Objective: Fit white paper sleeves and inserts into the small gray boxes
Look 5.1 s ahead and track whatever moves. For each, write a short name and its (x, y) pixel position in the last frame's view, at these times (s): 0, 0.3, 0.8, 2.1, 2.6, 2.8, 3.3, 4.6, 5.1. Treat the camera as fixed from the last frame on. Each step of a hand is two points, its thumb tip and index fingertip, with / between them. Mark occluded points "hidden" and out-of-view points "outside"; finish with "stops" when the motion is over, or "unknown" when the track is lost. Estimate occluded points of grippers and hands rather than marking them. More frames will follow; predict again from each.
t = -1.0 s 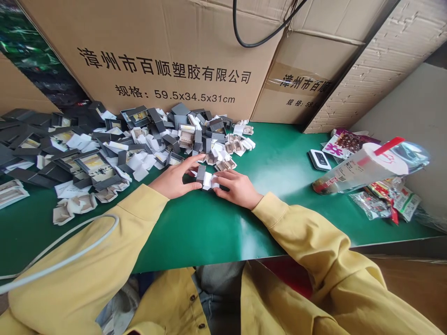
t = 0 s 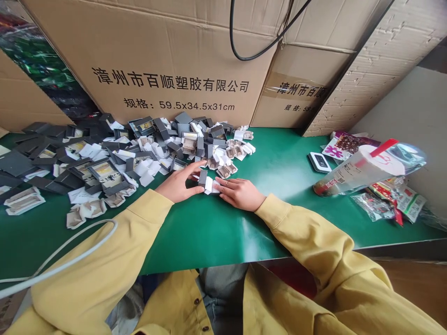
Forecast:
small gray box with white sleeve: (207, 181) (207, 182) (207, 182) (209, 180) (210, 181) (209, 181) (209, 182) (212, 170) (211, 173)
left hand: (205, 188)/(205, 161) (204, 189)/(204, 161) (204, 188)/(205, 162) (206, 188)/(209, 165) (206, 189)/(209, 164) (206, 189)/(209, 164) (206, 189)/(209, 166) (214, 174)/(208, 161) (217, 180)/(210, 163)
right hand: (221, 197)/(213, 188) (222, 192)/(214, 184) (222, 191)/(214, 185) (213, 191)/(210, 184) (214, 191)/(209, 185) (214, 192)/(209, 188) (213, 193)/(209, 188) (220, 174)/(221, 169) (220, 174)/(218, 168)

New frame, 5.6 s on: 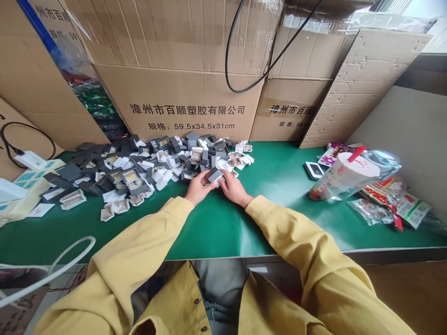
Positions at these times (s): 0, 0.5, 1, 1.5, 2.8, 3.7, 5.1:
small gray box with white sleeve: (214, 177) (216, 175) (217, 175) (219, 179) (221, 181) (222, 181) (220, 184)
left hand: (219, 184)/(214, 171) (219, 183)/(215, 172) (217, 179)/(216, 175) (218, 187)/(221, 172) (219, 187)/(224, 174) stops
right hand: (220, 180)/(219, 172) (220, 180)/(220, 175) (221, 181)/(221, 177) (228, 176)/(225, 179) (219, 189)/(220, 188) (221, 183)/(221, 190) (218, 199)/(218, 191)

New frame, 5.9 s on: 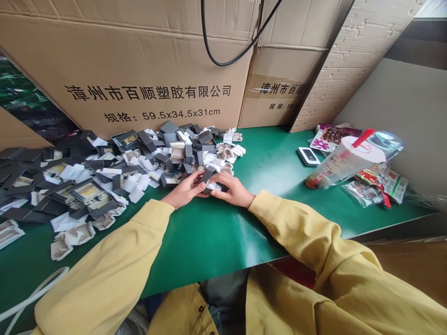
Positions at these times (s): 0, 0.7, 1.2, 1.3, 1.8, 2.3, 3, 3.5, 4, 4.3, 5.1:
small gray box with white sleeve: (210, 178) (204, 180) (210, 183) (213, 187) (211, 186) (210, 188) (209, 190) (208, 189) (212, 192) stops
left hand: (207, 183)/(208, 173) (204, 181)/(205, 171) (205, 182)/(210, 174) (206, 184)/(211, 176) (213, 183)/(212, 177) (214, 185)/(213, 182) (213, 186)/(212, 182) (210, 181)/(207, 182) (211, 184)/(204, 188) (211, 183)/(205, 187) (209, 183)/(206, 183)
right hand: (211, 194)/(209, 184) (210, 195)/(204, 186) (214, 181)/(213, 171) (212, 185)/(210, 176) (211, 183)/(210, 180) (214, 182)/(216, 182) (214, 182)/(219, 186) (214, 184)/(212, 175) (214, 185)/(210, 177) (213, 184)/(211, 178) (210, 186)/(210, 184)

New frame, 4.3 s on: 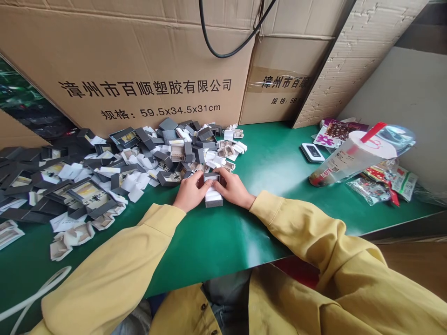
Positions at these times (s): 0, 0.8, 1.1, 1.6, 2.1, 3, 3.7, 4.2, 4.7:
small gray box with white sleeve: (213, 190) (212, 192) (209, 193) (215, 182) (215, 180) (206, 175) (204, 173) (205, 175) (213, 180)
left hand: (212, 181)/(206, 185) (209, 181)/(206, 181) (209, 182)/(206, 180) (210, 183)/(210, 173) (212, 187)/(213, 170) (207, 181)/(204, 167) (205, 179)/(202, 166) (205, 179)/(202, 166) (217, 194)/(209, 172)
right hand: (214, 182)/(212, 176) (210, 184)/(211, 181) (210, 186)/(209, 181) (215, 174)/(214, 172) (217, 178)/(215, 171) (221, 177)/(231, 191) (227, 178)/(230, 188) (229, 190)/(226, 191) (215, 182)/(210, 180)

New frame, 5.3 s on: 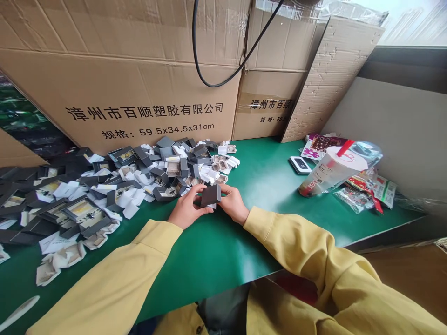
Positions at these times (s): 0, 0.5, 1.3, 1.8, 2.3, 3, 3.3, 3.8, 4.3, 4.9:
small gray box with white sleeve: (210, 195) (211, 198) (244, 150) (249, 151) (240, 152) stops
small gray window box: hidden hidden hidden hidden (200, 156) (200, 156) (200, 156) (200, 156) (203, 163) (196, 180)
left hand: (213, 209)/(206, 188) (213, 212)/(209, 190) (239, 158)/(242, 139) (245, 155)/(249, 146) (203, 203)/(210, 203) (201, 204)/(207, 205) (201, 204)/(208, 207) (203, 208)/(210, 210) (203, 208)/(209, 212) (199, 195)/(195, 184)
right hand: (213, 197)/(209, 193) (215, 198)/(213, 195) (244, 154)/(244, 150) (258, 149)/(255, 145) (240, 165)/(233, 161) (233, 170)/(227, 162) (240, 171)/(233, 171) (207, 167)/(196, 161) (210, 162)/(203, 155) (204, 186)/(204, 181)

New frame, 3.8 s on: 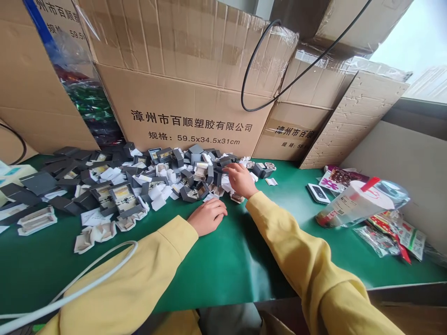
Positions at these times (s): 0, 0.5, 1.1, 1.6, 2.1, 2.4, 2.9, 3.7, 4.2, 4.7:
small gray window box: (223, 167) (225, 172) (219, 186) (217, 197) (229, 187) (238, 184) (222, 197) (202, 192) (190, 189) (191, 189)
left hand: (222, 213)/(228, 218) (223, 214)/(227, 219) (222, 201)/(218, 190) (221, 199)/(218, 199) (214, 198)/(216, 186) (214, 196)/(217, 185) (215, 193)/(213, 186) unknown
right hand: (231, 176)/(222, 169) (234, 172)/(229, 165) (228, 193)/(228, 188) (225, 201)/(225, 187) (236, 189)/(235, 186) (245, 185)/(240, 185) (228, 192)/(220, 197) (229, 192)/(221, 188) (212, 197)/(217, 196) (216, 196)/(216, 197)

